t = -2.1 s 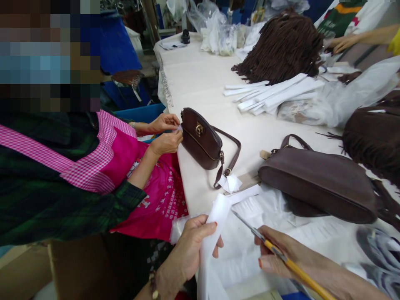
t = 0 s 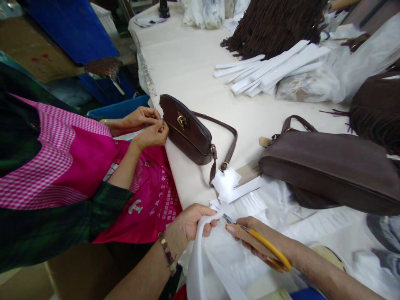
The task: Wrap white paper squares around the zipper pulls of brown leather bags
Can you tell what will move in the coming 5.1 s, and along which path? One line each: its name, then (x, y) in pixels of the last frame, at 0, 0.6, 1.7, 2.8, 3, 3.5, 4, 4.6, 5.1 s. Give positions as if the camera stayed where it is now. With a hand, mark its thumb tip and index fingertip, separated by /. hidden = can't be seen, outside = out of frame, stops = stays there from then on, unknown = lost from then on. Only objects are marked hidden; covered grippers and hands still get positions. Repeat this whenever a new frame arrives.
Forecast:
yellow-handled scissors: (251, 237) (252, 230) (263, 248) (253, 230) (251, 231) (288, 262) (303, 235) (314, 282) (314, 282)
long folded white paper strip: (199, 243) (217, 271) (213, 240) (207, 240) (206, 241) (242, 299) (242, 275) (231, 271) (231, 266)
left hand: (217, 214)/(217, 217) (227, 235)/(230, 237) (219, 227)/(220, 236) (219, 221)/(217, 228) (218, 222)/(216, 227) (246, 260)/(247, 259) (253, 258)/(250, 264) (246, 247)/(243, 253) (246, 244)/(242, 249)
right hand: (228, 224)/(241, 241) (229, 232)/(235, 216) (244, 272)/(248, 249) (229, 229)/(248, 240) (230, 232)/(247, 242) (259, 274)/(254, 248) (274, 237)/(273, 223) outside/(278, 270) outside/(276, 268)

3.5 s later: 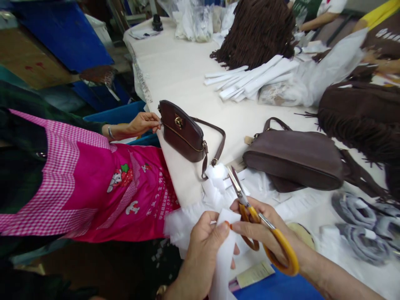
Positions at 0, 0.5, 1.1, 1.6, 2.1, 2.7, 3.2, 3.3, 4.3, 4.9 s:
yellow-handled scissors: (253, 217) (265, 200) (272, 231) (273, 232) (258, 223) (244, 214) (252, 223) (291, 243) hidden hidden
long folded white paper strip: (224, 248) (224, 232) (217, 234) (217, 231) (206, 223) (199, 225) (197, 234) (201, 247) hidden hidden
left hand: (226, 221)/(229, 225) (231, 219)/(230, 226) (228, 215)/(226, 221) (228, 214)/(226, 219) (219, 207)/(218, 211) (215, 205)/(214, 207) (215, 208)/(212, 210) (221, 219)/(215, 222) outside unknown
right hand: (232, 224)/(233, 214) (244, 201)/(247, 197) (256, 255)/(252, 232) (259, 258)/(251, 232) unknown

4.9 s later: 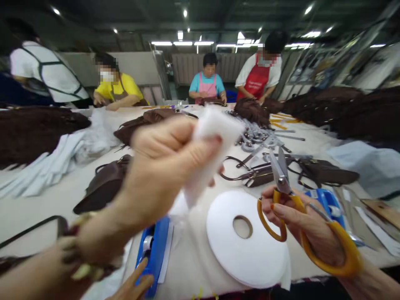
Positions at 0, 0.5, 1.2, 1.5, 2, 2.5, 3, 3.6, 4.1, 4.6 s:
yellow-handled scissors: (295, 208) (304, 223) (334, 218) (330, 237) (326, 230) (318, 225) (318, 222) (322, 212) (340, 232) (323, 235)
long folded white paper strip: (209, 154) (272, 234) (293, 210) (294, 205) (295, 205) (285, 208) (283, 210) (296, 210) (289, 206) (290, 208)
left hand: (230, 169)/(231, 175) (287, 225)/(275, 232) (301, 207)/(295, 212) (302, 202)/(296, 207) (304, 204)/(298, 208) (295, 206)/(291, 208) (294, 208)/(292, 209) (308, 203)/(302, 209) (294, 205)/(291, 209) (296, 207)/(293, 212)
right hand: (269, 204)/(264, 195) (286, 223)/(280, 212) (316, 211)/(315, 214) (319, 234)/(317, 237) (310, 225)/(308, 226) (301, 216)/(306, 226) (303, 211)/(307, 223) (308, 205)/(306, 207) (319, 224)/(319, 227) (309, 234)/(305, 230)

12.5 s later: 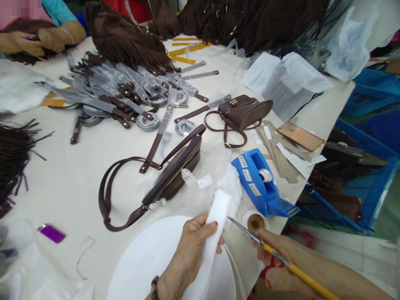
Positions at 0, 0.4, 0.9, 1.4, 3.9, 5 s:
yellow-handled scissors: (275, 255) (261, 248) (262, 244) (262, 240) (270, 253) (245, 261)
long folded white paper strip: (213, 231) (214, 239) (211, 243) (207, 245) (190, 244) (214, 239)
left hand: (220, 222)/(218, 229) (224, 224)/(223, 231) (227, 226)/(224, 227) (223, 224)/(221, 227) (203, 223)/(202, 227) (222, 227)/(221, 236)
right hand: (265, 280)/(257, 254) (244, 261)/(243, 248) unknown

